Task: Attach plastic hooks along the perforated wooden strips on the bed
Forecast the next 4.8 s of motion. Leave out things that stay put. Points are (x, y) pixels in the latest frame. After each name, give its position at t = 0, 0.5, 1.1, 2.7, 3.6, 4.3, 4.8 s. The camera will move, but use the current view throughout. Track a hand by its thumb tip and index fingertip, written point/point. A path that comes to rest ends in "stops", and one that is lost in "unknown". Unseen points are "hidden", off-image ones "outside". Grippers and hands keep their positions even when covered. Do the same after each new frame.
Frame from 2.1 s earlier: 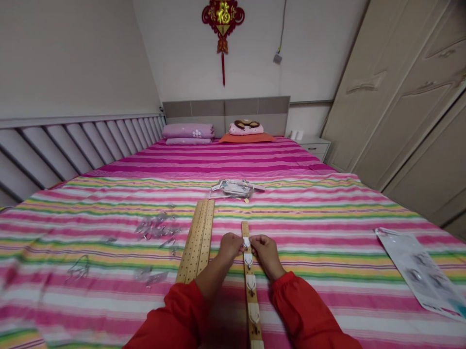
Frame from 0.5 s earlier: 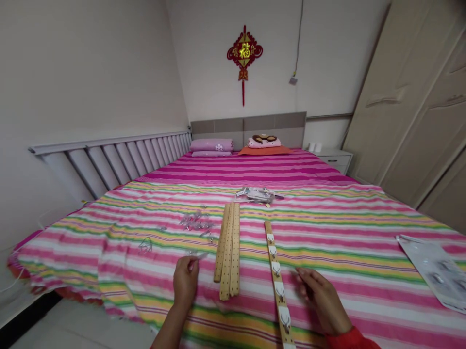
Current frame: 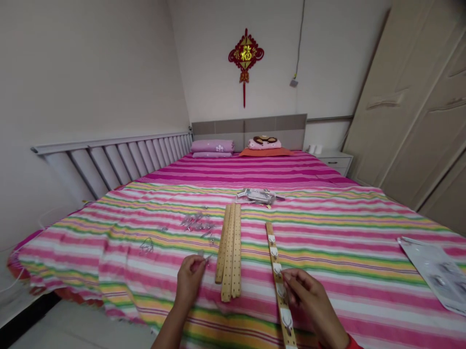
wooden strip with white hooks: (278, 277) (278, 277) (278, 277) (278, 277) (278, 277) (278, 277) (299, 277)
clear adhesive hook: (205, 260) (206, 241) (250, 249) (269, 228) (268, 230) (342, 219) (342, 219)
left hand: (206, 260)/(203, 260) (203, 246)/(200, 244) (251, 254)/(247, 253) (267, 225)/(266, 224) (268, 225)/(266, 229) (261, 273)/(266, 267) (259, 275)/(266, 270)
right hand: (284, 272)/(282, 276) (265, 279)/(266, 287) (270, 256)/(267, 256) (273, 224)/(276, 229) (273, 226)/(277, 230) unknown

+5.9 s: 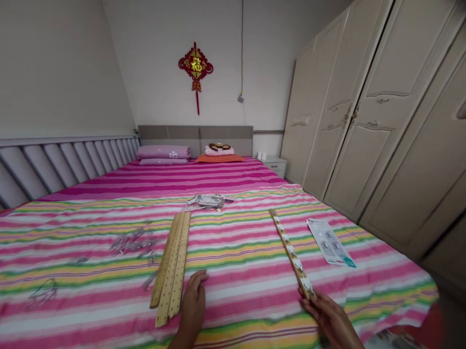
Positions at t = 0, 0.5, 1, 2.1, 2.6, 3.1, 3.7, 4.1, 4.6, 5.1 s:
perforated wooden strip: (181, 261) (181, 261) (181, 261) (211, 264) stops
clear adhesive hook: (149, 282) (149, 282) (149, 282) (149, 282) (149, 284) (141, 278) (191, 293) (200, 295) (207, 291) (209, 299)
left hand: (202, 284)/(209, 278) (202, 285)/(209, 279) (168, 306)/(171, 293) (165, 314)/(170, 295) (144, 290)/(145, 287) (138, 286)/(136, 286) (186, 299)/(186, 299) (195, 301)/(198, 302) (202, 291)/(200, 301) (204, 295)/(201, 306)
right hand: (310, 294)/(305, 288) (314, 308)/(314, 300) (210, 324)/(210, 330) (205, 316)/(208, 326) unknown

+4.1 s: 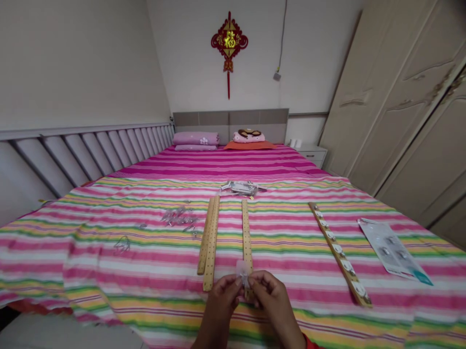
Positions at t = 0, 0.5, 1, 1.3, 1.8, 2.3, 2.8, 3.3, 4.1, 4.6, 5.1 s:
clear adhesive hook: (243, 273) (249, 271) (249, 278) (249, 282) stops
clear adhesive hook: hidden hidden hidden hidden hidden (196, 233) (192, 230) (195, 232) (243, 271) (253, 275) (249, 276)
left hand: (242, 278)/(241, 279) (246, 270)/(243, 278) (245, 274)/(242, 282) (245, 274)/(242, 282) (246, 275)/(240, 281) (222, 254)/(222, 258) (194, 237)/(199, 236) (193, 233)/(191, 230) (244, 268)/(239, 266) (253, 279)/(254, 287) (248, 279)/(246, 281)
right hand: (249, 277)/(249, 283) (254, 273)/(256, 278) (254, 277)/(257, 283) (254, 278)/(258, 284) (253, 277)/(258, 284) (259, 273)/(259, 281) (258, 269)/(260, 277) (257, 265)/(258, 274) (255, 282)/(249, 283) (261, 272)/(262, 279) (254, 282)/(256, 289)

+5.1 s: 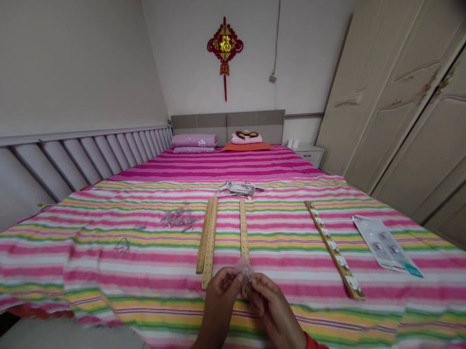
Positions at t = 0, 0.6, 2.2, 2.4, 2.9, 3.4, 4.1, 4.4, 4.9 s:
clear adhesive hook: (245, 272) (248, 267) (245, 256) stops
clear adhesive hook: hidden hidden hidden (190, 225) (185, 230) (175, 227) (235, 269) (245, 272) (251, 242)
left hand: (245, 275)/(243, 277) (247, 265)/(246, 269) (242, 251)/(241, 251) (243, 252)/(241, 251) (185, 232)/(181, 231) (182, 230)/(180, 230) (222, 262)/(226, 262) (233, 263)/(237, 263) (240, 236)/(239, 234)
right hand: (251, 278)/(253, 284) (255, 266)/(254, 269) (249, 252)/(251, 256) (249, 251)/(253, 255) (252, 250)/(255, 258) (253, 250)/(255, 258) (242, 257)/(239, 258) (248, 265)/(245, 268) (257, 241)/(257, 243)

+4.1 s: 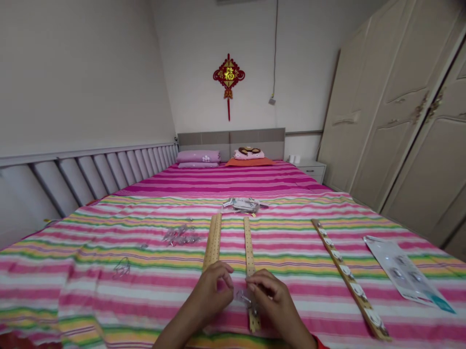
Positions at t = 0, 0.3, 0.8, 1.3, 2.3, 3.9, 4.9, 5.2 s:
clear adhesive hook: (242, 297) (253, 300) (258, 265) (253, 253) (251, 256) stops
clear adhesive hook: hidden hidden hidden hidden hidden (180, 240) (175, 251) (188, 257)
left hand: (228, 288)/(232, 289) (239, 290)/(244, 290) (246, 258)/(245, 255) (252, 253)/(249, 252) (249, 256)/(248, 254) (188, 242)/(188, 244) (177, 254)/(176, 257) (190, 262)/(190, 261)
right hand: (250, 283)/(245, 283) (256, 292)/(253, 296) (265, 264)/(264, 266) (257, 254)/(257, 256) (255, 258)/(254, 257) (258, 258)/(258, 263) stops

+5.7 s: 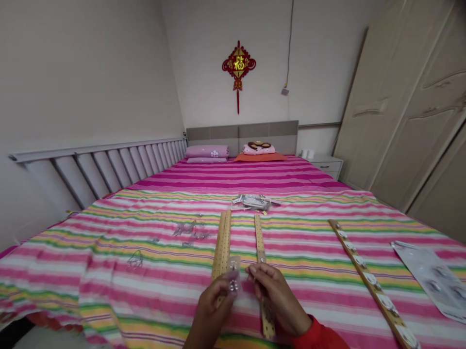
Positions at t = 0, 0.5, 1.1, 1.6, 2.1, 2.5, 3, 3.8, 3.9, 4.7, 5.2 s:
clear adhesive hook: (234, 266) (248, 279) (245, 291) (256, 273) (255, 279) (253, 279) (260, 285) (259, 284) (259, 284) (269, 262) (263, 243)
clear adhesive hook: (233, 285) (242, 300) (239, 308) (205, 285) (189, 261) stops
left hand: (235, 292)/(234, 293) (242, 302)/(242, 297) (239, 297)/(238, 297) (206, 282)/(204, 287) (191, 258)/(195, 259) (210, 265)/(212, 265) (254, 292)/(249, 290) (253, 297)/(259, 293) (253, 297)/(259, 294) (262, 269)/(264, 265) (263, 240)/(261, 239)
right hand: (251, 265)/(249, 276) (255, 273)/(255, 279) (252, 285)/(251, 285) (262, 270)/(263, 275) (260, 274)/(262, 276) (259, 274)/(260, 275) (265, 278)/(264, 277) (264, 287)/(262, 296) (264, 287)/(261, 295) (275, 263)/(278, 270) (267, 240)/(270, 245)

